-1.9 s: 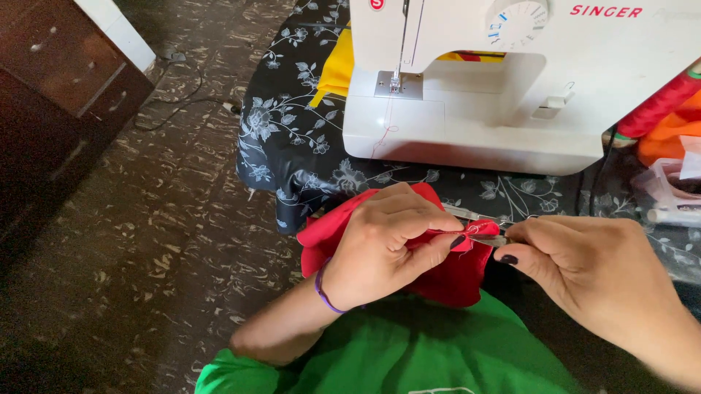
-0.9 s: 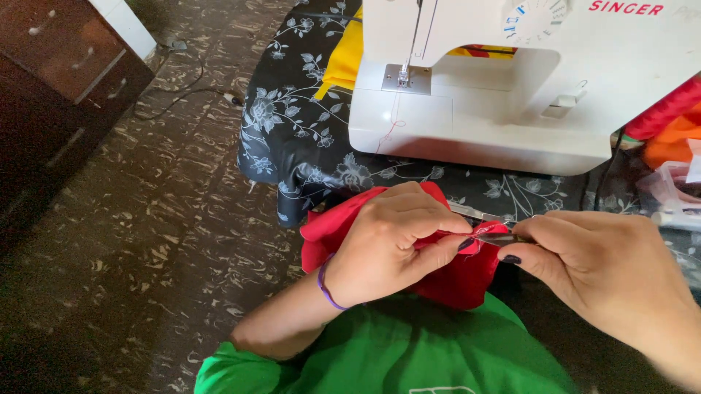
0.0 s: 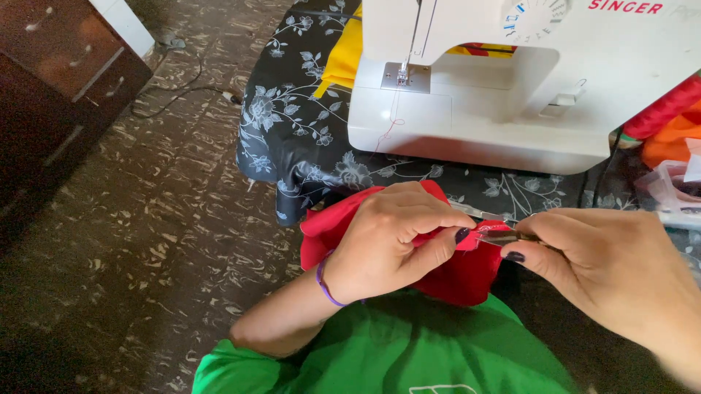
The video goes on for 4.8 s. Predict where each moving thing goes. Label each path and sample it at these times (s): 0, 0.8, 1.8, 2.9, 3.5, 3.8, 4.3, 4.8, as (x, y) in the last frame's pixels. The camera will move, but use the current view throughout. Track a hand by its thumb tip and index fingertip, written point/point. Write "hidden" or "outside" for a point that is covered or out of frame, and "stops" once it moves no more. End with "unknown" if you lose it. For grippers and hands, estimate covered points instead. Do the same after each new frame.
red fabric piece: (442, 271) (443, 269) (420, 203) (419, 204) (417, 206) (416, 207) (417, 229) (415, 225)
yellow-handled thread snips: (515, 236) (539, 238) (526, 220) (503, 222) (497, 219) (498, 221) (509, 219) (520, 234)
left hand: (456, 233)/(471, 226) (457, 233)/(466, 224) (442, 236)/(458, 240) (441, 232)/(460, 230) (442, 238)/(458, 235) (443, 238)/(455, 240) (458, 234)/(456, 204) (455, 224)/(458, 212)
right hand: (517, 254)/(534, 249) (496, 257)/(505, 229) (500, 213)/(498, 226) (485, 225)/(485, 207) (488, 229)/(479, 203) (480, 223)/(479, 207) (484, 222)/(470, 214) (532, 243)/(513, 238)

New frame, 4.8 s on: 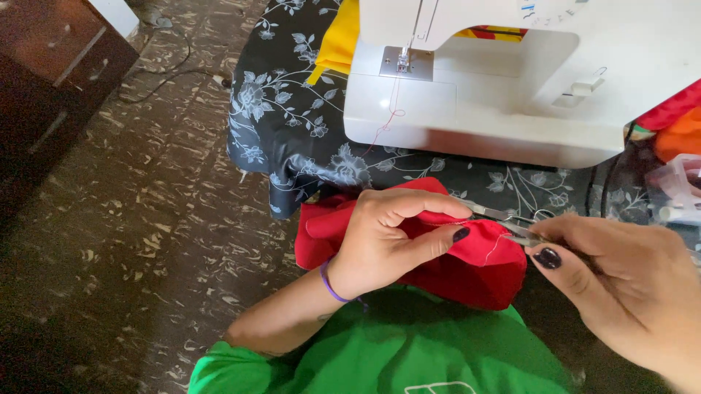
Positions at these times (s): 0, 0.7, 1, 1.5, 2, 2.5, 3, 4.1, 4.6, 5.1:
red fabric piece: (418, 229) (419, 230) (418, 231) (421, 230) (422, 236) (415, 234) (414, 238) (427, 246) (427, 248) (422, 240)
yellow-handled thread snips: (532, 239) (512, 239) (518, 238) (508, 232) (543, 245) (538, 270) (508, 271) (494, 264) stops
left hand: (462, 229)/(467, 216) (464, 234)/(471, 221) (463, 234)/(470, 221) (469, 237)/(474, 217) (464, 236)/(468, 215) (453, 235)/(473, 227) (453, 238)/(468, 229) (457, 227)/(480, 231) stops
right hand: (546, 250)/(523, 241) (515, 247)/(518, 253) (522, 249)/(524, 255) (517, 241)/(513, 245) (499, 242)/(508, 226) (520, 231)/(518, 240) (519, 277)/(506, 289) (504, 264)/(498, 303) (504, 263)/(495, 297) (504, 266)/(498, 290)

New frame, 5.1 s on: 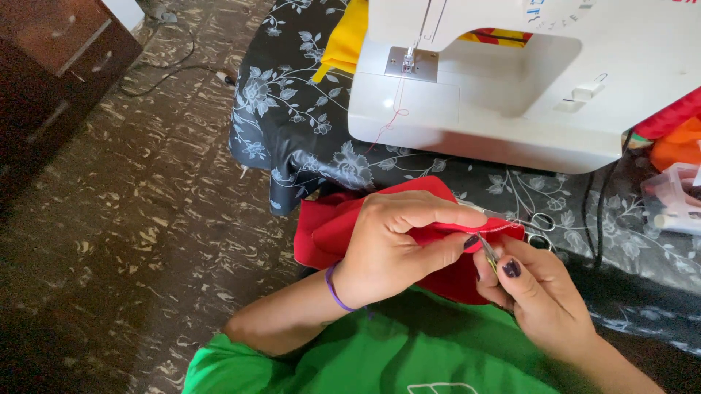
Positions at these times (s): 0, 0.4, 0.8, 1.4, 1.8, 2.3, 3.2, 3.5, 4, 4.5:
yellow-handled thread snips: (494, 262) (493, 254) (495, 259) (498, 257) (500, 259) (501, 257) (529, 242) (541, 227) (512, 231) (531, 248)
left hand: (467, 234)/(483, 222) (465, 235)/(483, 222) (467, 229)/(487, 221) (470, 227)/(488, 219) (472, 225)/(492, 219) (471, 228)/(492, 222) (473, 242)/(490, 202) (475, 242)/(481, 206) (473, 244)/(482, 199) (468, 240)/(475, 209)
right hand: (504, 263)/(497, 288) (501, 257)/(497, 286) (506, 262)/(505, 291) (508, 258)/(506, 288) (509, 259)/(507, 288) (513, 261)/(510, 288) (507, 228)/(500, 224) (515, 218)/(512, 220) (503, 227)/(492, 209) (515, 272)/(523, 229)

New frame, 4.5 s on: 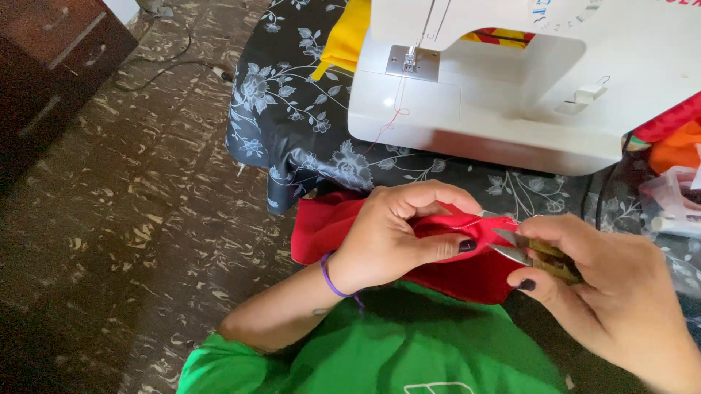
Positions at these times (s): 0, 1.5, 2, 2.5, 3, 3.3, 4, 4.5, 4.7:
red fabric piece: (425, 228) (429, 231) (430, 232) (432, 232) (438, 235) (439, 239) (434, 251) (419, 225) (418, 225)
yellow-handled thread snips: (532, 253) (518, 243) (517, 244) (536, 247) (502, 245) (499, 237) (522, 220) (543, 239) (537, 249)
left hand: (470, 245)/(477, 213) (469, 254)/(482, 222) (471, 256)/(485, 223) (472, 257)/(485, 219) (474, 262)/(487, 210) (476, 269)/(500, 218) (432, 211)/(463, 214) (458, 238)/(465, 221) (459, 237)/(464, 218)
right hand: (516, 277)/(524, 233) (510, 255)/(497, 232) (509, 253)/(496, 239) (521, 268)/(513, 233) (493, 242)/(488, 230) (496, 243)/(485, 222) (508, 231)/(497, 225) (509, 252)/(514, 217) (537, 265)/(521, 244)

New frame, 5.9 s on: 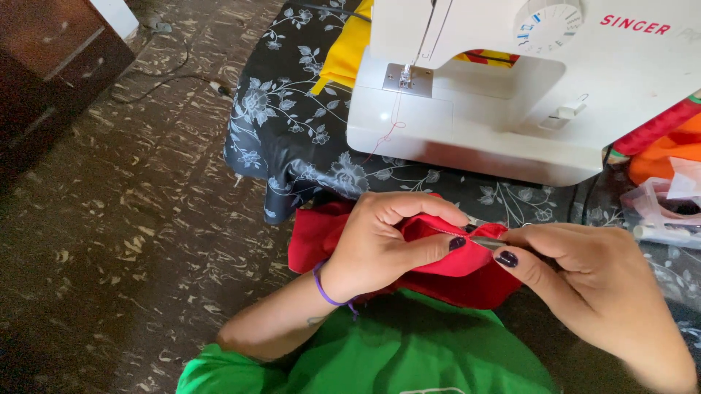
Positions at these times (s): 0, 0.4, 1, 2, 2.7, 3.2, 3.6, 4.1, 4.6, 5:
yellow-handled thread snips: (506, 245) (505, 245) (507, 249) (494, 235) (513, 252) (512, 252) (512, 255) (506, 251) (520, 258) (487, 250)
left hand: (456, 241)/(463, 223) (457, 242)/(466, 224) (462, 246)/(468, 216) (457, 256)/(463, 227) (462, 255)/(467, 229) (462, 256)/(470, 231) (460, 257)/(469, 231) (463, 257)/(471, 232) (460, 262)/(471, 215) (461, 266)/(474, 214)
right hand: (508, 256)/(496, 250) (506, 250)/(514, 268) (510, 244)/(480, 228) (496, 240)/(485, 223) (505, 260)/(507, 254) (506, 258)/(505, 252) (509, 263)/(504, 256) (501, 257)/(497, 256) (506, 264)/(491, 236) (497, 246)/(475, 230)

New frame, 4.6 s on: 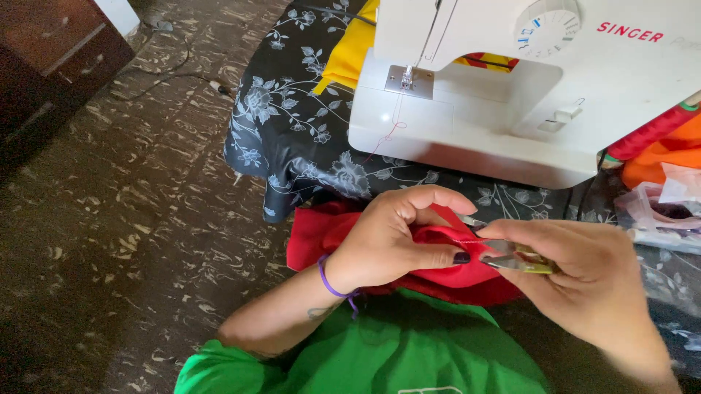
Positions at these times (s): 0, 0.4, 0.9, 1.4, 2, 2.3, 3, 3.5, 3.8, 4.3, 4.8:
red fabric piece: (425, 236) (426, 238) (426, 236) (425, 227) (427, 230) (426, 232) (428, 233) (430, 233) (432, 235) (433, 240) (448, 234)
yellow-handled thread snips: (519, 256) (486, 248) (493, 236) (528, 254) (509, 250) (507, 251) (508, 250) (532, 255) (493, 253) (487, 242) (524, 250)
left hand: (461, 260)/(472, 213) (461, 264)/(474, 212) (466, 258)/(473, 231) (459, 239)/(464, 229) (464, 242)/(475, 233) (466, 245)/(476, 232) (466, 248)/(479, 237) (464, 250)/(472, 238) (466, 255)/(474, 243) (464, 261)/(473, 248) (487, 253)/(498, 236)
right hand: (505, 262)/(491, 234) (497, 245)/(475, 229) (493, 245)/(485, 222) (509, 274)/(511, 241) (502, 258)/(510, 261) (499, 256)/(513, 265) (497, 258)/(514, 265) (504, 270)/(511, 247) (500, 242)/(482, 236) (504, 250)/(485, 229) (521, 254)/(516, 241)

